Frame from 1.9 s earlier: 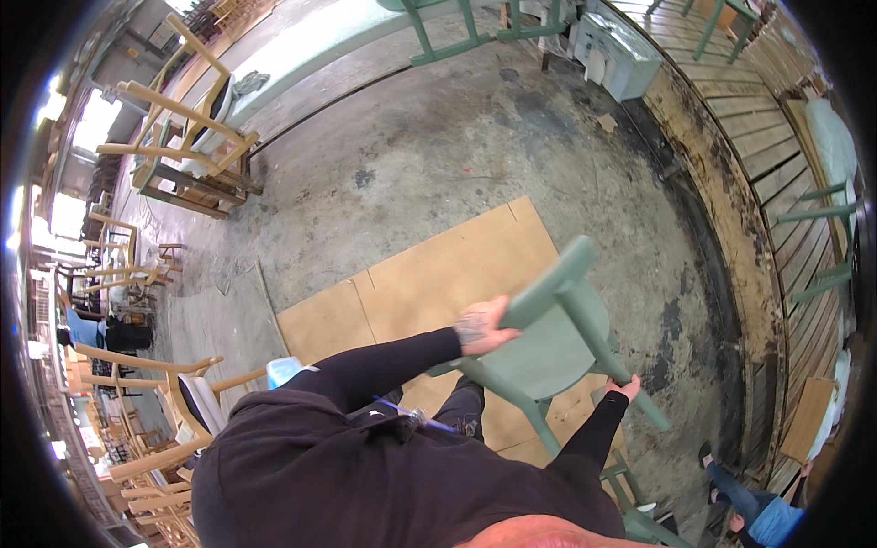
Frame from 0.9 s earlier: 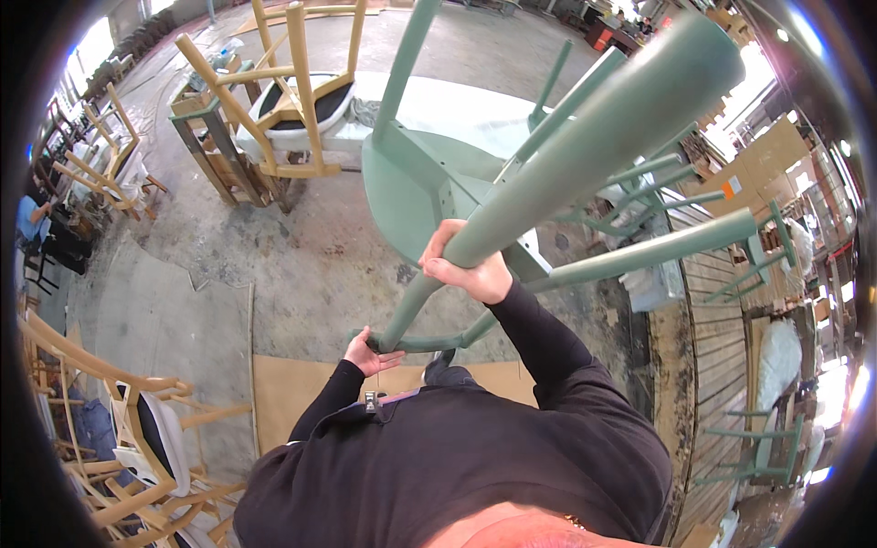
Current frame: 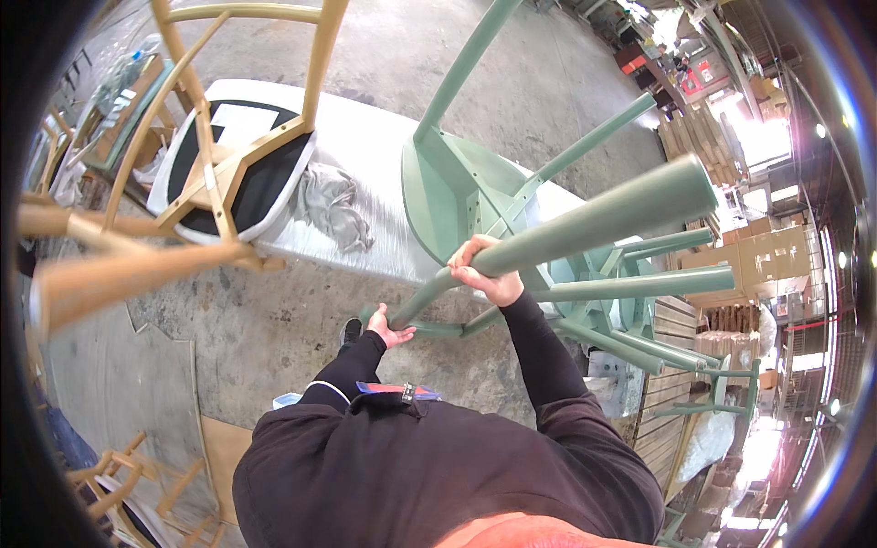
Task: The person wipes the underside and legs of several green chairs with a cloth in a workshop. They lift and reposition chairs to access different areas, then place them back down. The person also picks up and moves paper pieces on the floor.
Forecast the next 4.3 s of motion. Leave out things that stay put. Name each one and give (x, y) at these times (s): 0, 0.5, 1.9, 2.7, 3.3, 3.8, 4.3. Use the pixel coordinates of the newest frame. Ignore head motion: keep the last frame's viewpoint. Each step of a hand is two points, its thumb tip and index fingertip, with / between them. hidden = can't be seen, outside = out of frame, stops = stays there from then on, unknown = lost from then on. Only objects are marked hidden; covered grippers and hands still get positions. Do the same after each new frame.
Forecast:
green wooden chair: (473, 203) (465, 231) (464, 236) (422, 212) stops
left hand: (384, 295)/(406, 315) (389, 281)/(405, 298) (440, 313)/(432, 296) (342, 321)/(331, 309) (565, 377)/(561, 388) (555, 388)/(559, 371) (583, 316)/(586, 289)
right hand: (456, 273)/(465, 269) (426, 278)/(428, 272) (543, 328)/(545, 316) (465, 346)/(472, 331) (563, 456)/(552, 455) (628, 409)/(614, 404) (562, 466)/(560, 470)

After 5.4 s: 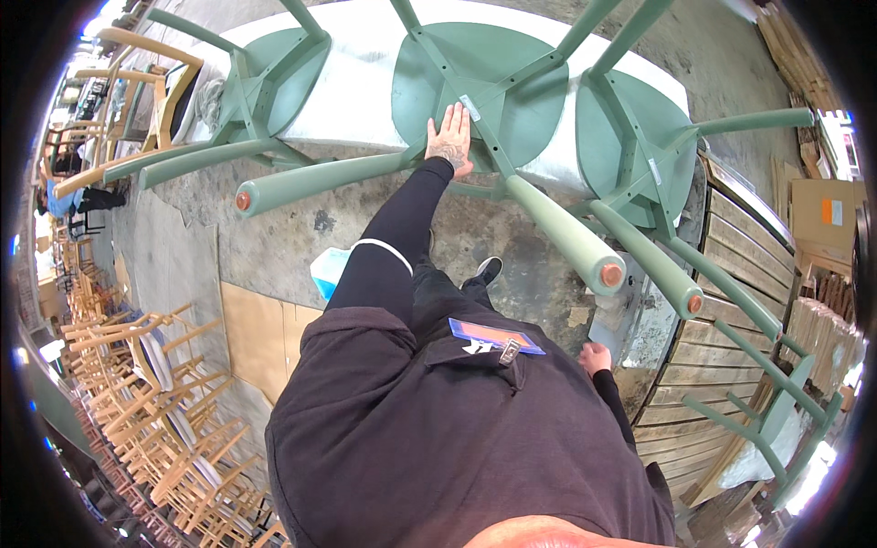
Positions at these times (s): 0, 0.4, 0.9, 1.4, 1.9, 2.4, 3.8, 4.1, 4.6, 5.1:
crumpled grey cloth: (208, 100) (208, 100) (208, 100) (208, 100) (208, 100) (208, 100) (208, 100) (202, 102) (184, 115) (182, 218)
left hand: (470, 158)/(465, 107) (454, 163)/(449, 116) (428, 262)/(429, 262) (434, 300)/(463, 267) (327, 257)/(324, 265) (352, 340)/(351, 349) (231, 338)/(237, 344) (217, 327)/(228, 332) (170, 288)/(174, 291) (193, 248)/(199, 241)
right hand: (583, 342)/(581, 345) (533, 320)/(531, 319) (510, 284)/(504, 297) (465, 217)/(418, 214) (535, 312)/(543, 316) (506, 239)/(520, 244) (193, 111)/(186, 87) (200, 96)/(203, 87) (182, 113)/(184, 96) (181, 201)/(178, 192)

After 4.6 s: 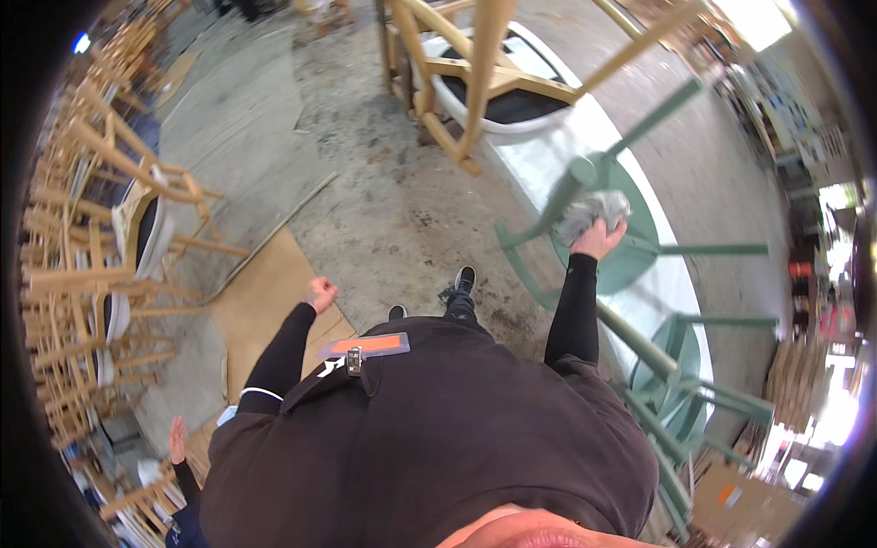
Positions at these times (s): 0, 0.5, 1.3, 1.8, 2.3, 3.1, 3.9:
crumpled grey cloth: (592, 214) (525, 312) (544, 282) (537, 291) (542, 298) (548, 378) (641, 387)
left hand: (343, 280)/(340, 284) (438, 294)/(447, 291) (414, 380)/(412, 371) (419, 379)/(414, 369) (436, 370)/(426, 364) (550, 348)/(560, 367) (638, 396)/(638, 385)
right hand: (599, 218)/(615, 210) (561, 314)/(558, 296) (557, 266)/(575, 259) (551, 275)/(579, 263) (552, 280)/(591, 270) (560, 400)/(561, 386) (664, 458)/(674, 445)

